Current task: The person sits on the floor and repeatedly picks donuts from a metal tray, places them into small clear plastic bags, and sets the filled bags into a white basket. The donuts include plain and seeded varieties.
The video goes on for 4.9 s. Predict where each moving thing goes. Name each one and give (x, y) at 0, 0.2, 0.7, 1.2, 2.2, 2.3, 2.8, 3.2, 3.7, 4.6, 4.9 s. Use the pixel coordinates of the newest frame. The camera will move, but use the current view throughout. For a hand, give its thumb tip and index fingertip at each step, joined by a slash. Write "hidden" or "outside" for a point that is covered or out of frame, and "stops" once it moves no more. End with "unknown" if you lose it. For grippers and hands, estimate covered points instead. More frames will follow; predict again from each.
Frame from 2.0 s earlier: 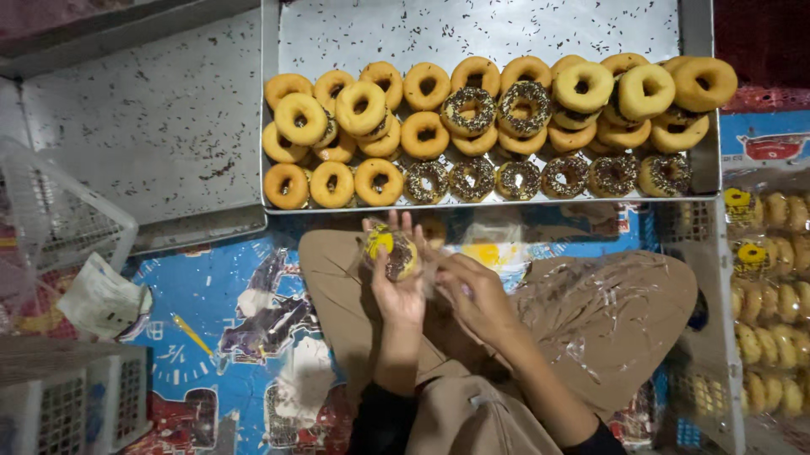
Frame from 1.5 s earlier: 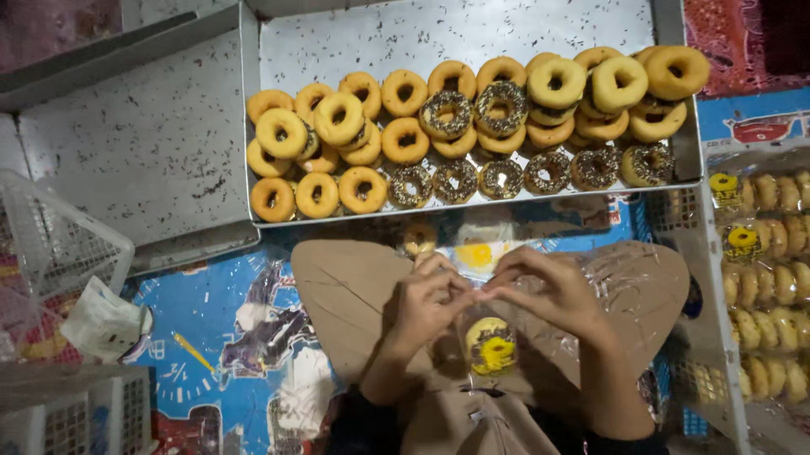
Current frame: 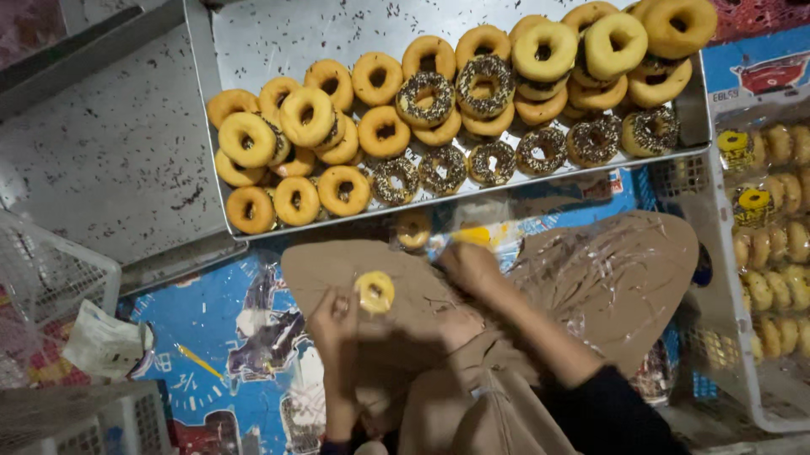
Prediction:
bagged sprinkled donut: (373, 292) (410, 237) (408, 242) (408, 242) (408, 242) (408, 242) (408, 242) (408, 242) (408, 242) (417, 241) (420, 239)
chocolate sprinkled donut: (343, 191) (343, 191) (343, 191) (345, 192) (387, 258) (375, 259) (495, 355) (479, 314) (406, 358) (464, 270) (486, 269)
clear bag with yellow logo: hidden (476, 234) (458, 244) (296, 287) (380, 255) (364, 256) (496, 351) (479, 318) (407, 362) (461, 268) (484, 267)
left hand: (359, 289)/(356, 296) (395, 235)/(388, 241) (484, 263)/(488, 245) (266, 295)/(275, 280) (352, 263)/(370, 224) (362, 256)/(365, 221) (465, 315)/(458, 306) (474, 338)/(465, 333) (378, 318)/(375, 311) (409, 265)/(410, 238) (428, 246)/(426, 227)
right hand: (443, 260)/(451, 261) (475, 231)/(475, 221) (490, 278)/(479, 261) (335, 222)/(364, 203) (414, 294)/(413, 245) (421, 288)/(416, 258) (501, 309)/(495, 292) (491, 342)/(479, 337) (499, 296)/(488, 254) (456, 286)/(462, 257) (493, 283)/(499, 251)

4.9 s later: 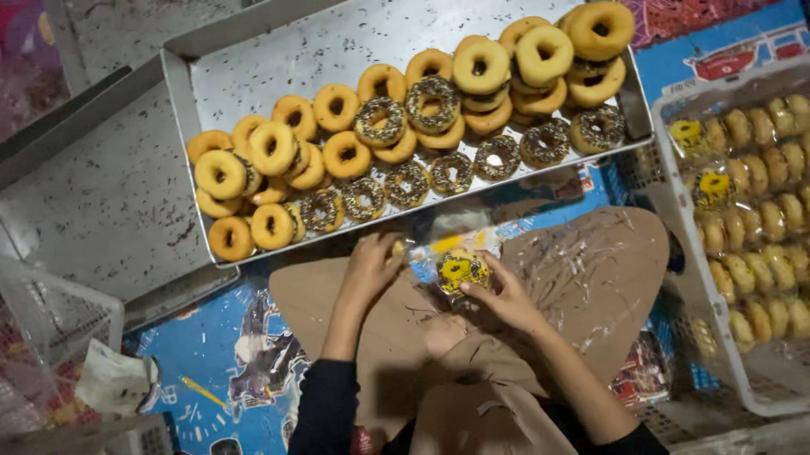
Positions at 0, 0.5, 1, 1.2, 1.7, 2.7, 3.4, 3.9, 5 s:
bagged sprinkled donut: (397, 249) (405, 268) (489, 260) (519, 254) (722, 233) (717, 248) stops
bagged sprinkled donut: hidden hidden (419, 238) (419, 238) (400, 242) (737, 248) (756, 301) stops
chocolate sprinkled donut: (461, 272) (497, 262) (509, 250) (534, 242) hidden hidden hidden hidden hidden
chocolate sprinkled donut: (380, 121) (380, 121) (380, 121) (380, 121) (380, 121) (380, 121) (380, 121) (380, 121) (341, 265)
clear bag with yellow logo: (458, 270) (494, 262) hidden hidden hidden hidden hidden hidden hidden
clear bag with yellow logo: hidden hidden hidden hidden hidden hidden (441, 241) (430, 252) (315, 270)
left hand: (403, 255)/(400, 236) (434, 269)/(401, 256) (512, 297)/(505, 266) (533, 313)/(525, 273) (401, 263)/(394, 233) (482, 260)/(480, 232) (458, 265)/(444, 244) (472, 271)/(477, 254) (317, 260)/(320, 224)
right hand: (466, 285)/(472, 254) (487, 281)/(495, 252) (507, 279)/(520, 240) (525, 271)/(531, 243) (743, 225)/(748, 227) (690, 247)/(754, 232) (450, 225)/(455, 207) (470, 272)/(463, 255) (371, 298)/(374, 262)

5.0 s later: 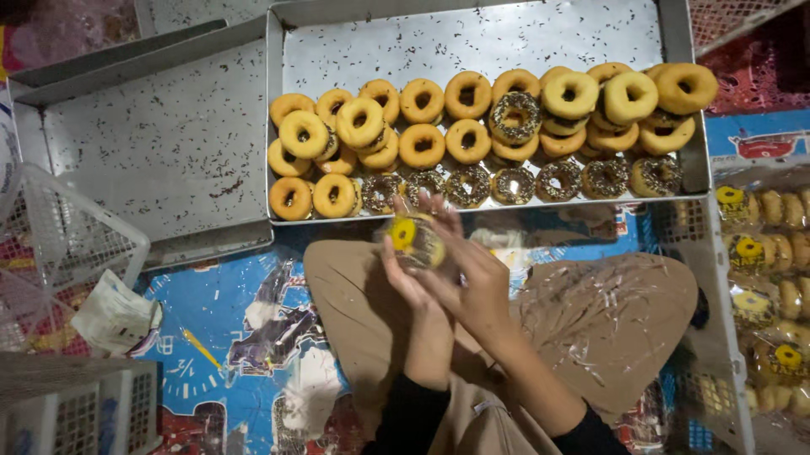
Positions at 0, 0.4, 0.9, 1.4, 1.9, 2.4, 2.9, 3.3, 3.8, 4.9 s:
chocolate sprinkled donut: (415, 241) (449, 254) (506, 275) (452, 306) (423, 266) (444, 246) stops
chocolate sprinkled donut: (514, 118) (514, 118) (514, 118) (514, 118) (514, 118) (514, 118) (514, 118) (514, 118) (488, 236) (485, 270)
clear bag with yellow logo: (408, 236) (461, 321) (507, 278) (453, 303) (423, 269) (444, 246) stops
clear bag with yellow logo: hidden hidden hidden hidden (479, 260) (499, 265) (503, 268) (382, 259) (397, 226) (482, 271)
left hand: (385, 234)/(394, 201) (423, 256)/(448, 241) (493, 314)/(488, 301) (431, 255)/(429, 253) (404, 270)/(393, 268) (503, 257)/(504, 256) (532, 309)/(529, 290) (354, 251)/(368, 240) (361, 223)/(380, 200) (445, 274)/(430, 242)
right hand: (434, 280)/(446, 246) (475, 313)/(471, 298) (506, 324)/(505, 310) (486, 317)/(474, 273) (478, 261)/(491, 263) (505, 281)/(499, 267) (506, 288)/(512, 259) (488, 165)/(531, 106) (488, 263)/(501, 203) (487, 314)/(484, 300)

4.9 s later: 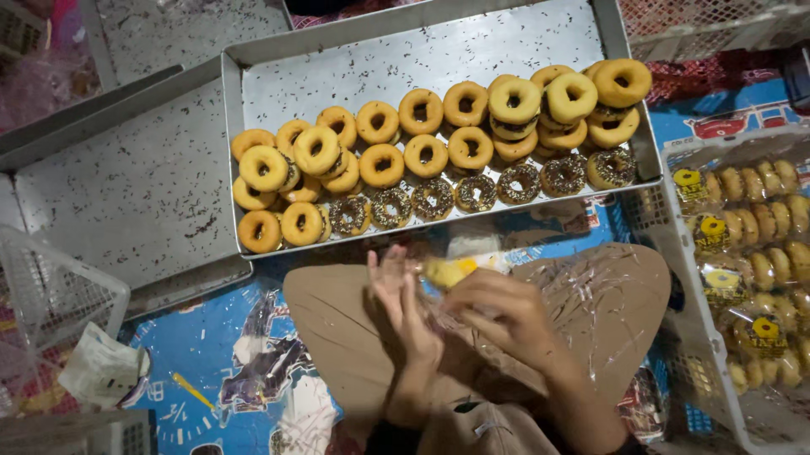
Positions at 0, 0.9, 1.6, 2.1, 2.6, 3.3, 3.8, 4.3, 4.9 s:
chocolate sprinkled donut: (415, 254) (415, 254) (415, 254) (443, 265) (474, 278) hidden hidden hidden hidden
chocolate sprinkled donut: (445, 272) (450, 308) (373, 320) (487, 284) (498, 284) outside (784, 369) (783, 374) (783, 383)
clear bag with yellow logo: (415, 254) (415, 254) (415, 254) (443, 265) (474, 278) hidden hidden hidden hidden
clear bag with yellow logo: (443, 273) (451, 314) (374, 326) (486, 286) (492, 288) (807, 380) hidden hidden hidden
left hand: (411, 281)/(396, 250) (440, 339)/(429, 329) (354, 328)/(344, 327) (431, 261)/(431, 256) (454, 256)/(488, 265) (478, 254)/(517, 258) (403, 269)/(435, 268) (393, 284)/(415, 281) (459, 277)/(457, 266)
right hand: (452, 314)/(447, 301) (550, 255)/(549, 242) (403, 336)/(407, 326) (480, 297)/(486, 269) (506, 281)/(503, 256) (787, 370)/outside (771, 321)/outside (751, 312)/(793, 301) (468, 255)/(470, 246)

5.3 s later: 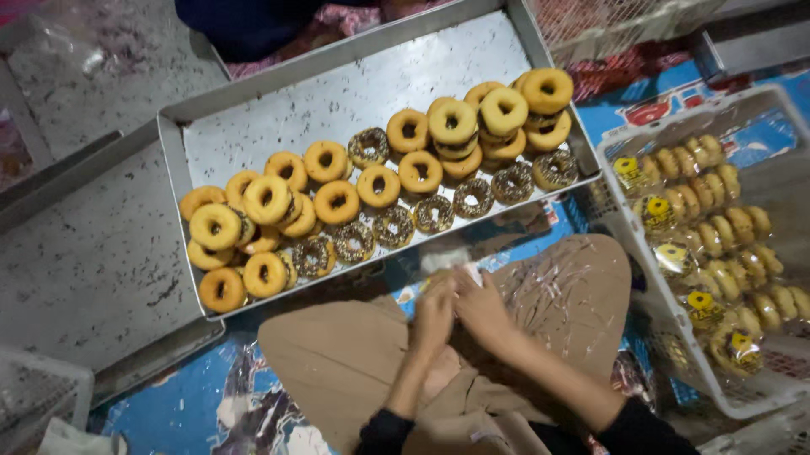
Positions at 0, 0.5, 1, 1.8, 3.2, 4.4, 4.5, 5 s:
pale donut with sprinkled side: (452, 121) (452, 121) (446, 116) (435, 292) (451, 333) (373, 342) (386, 294) (387, 278)
clear bag with yellow logo: (445, 276) (352, 308) (335, 327) (371, 270) (449, 339) (373, 344) (386, 296) (387, 278)
left hand: (451, 283)/(456, 278) (319, 305)/(336, 296) (307, 331)/(318, 314) (340, 273)/(352, 241) (440, 363)/(425, 363) (354, 341)/(341, 349) (373, 301)/(365, 305) (450, 279)/(457, 272)
right hand: (458, 302)/(451, 288) (421, 278)/(423, 269) (437, 128)/(466, 113) (446, 315)/(454, 270) (452, 369)/(444, 352) (432, 291)/(434, 289) (438, 276)/(444, 272) (456, 304)/(447, 290)

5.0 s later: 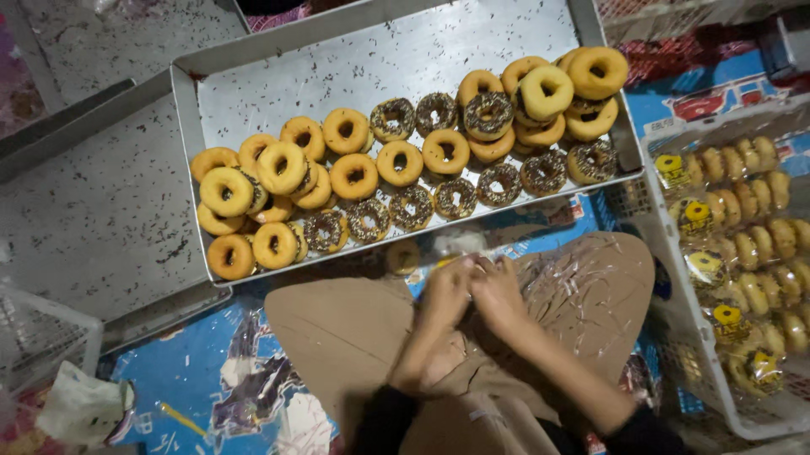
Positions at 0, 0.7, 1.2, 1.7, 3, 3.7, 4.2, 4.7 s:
pale donut with sprinkled side: (547, 91) (550, 83) (406, 274) (463, 374) (376, 315) (415, 255) (415, 255) hidden
golden donut with sprinkled side: (597, 72) (597, 72) (597, 72) (597, 72) (597, 72) (597, 72) (597, 72) (509, 243)
clear bag with yellow logo: (456, 262) (358, 279) (400, 272) (463, 372) (376, 318) (415, 255) (415, 255) hidden
clear bag with yellow logo: hidden hidden hidden hidden hidden (470, 253) (386, 261) (396, 255)
left hand: (470, 262)/(477, 255) (321, 269)/(344, 251) (369, 265)/(382, 230) (431, 300)/(441, 299) (358, 315)/(353, 325) (467, 265)/(463, 269) (365, 250)/(380, 248) (364, 247)/(383, 232)
right hand: (472, 288)/(465, 272) (530, 91)/(569, 71) (438, 298)/(442, 255) (467, 324)/(461, 309) (417, 296)/(434, 306) (472, 287)/(462, 273) (528, 165)/(543, 155) (511, 262)/(520, 204)

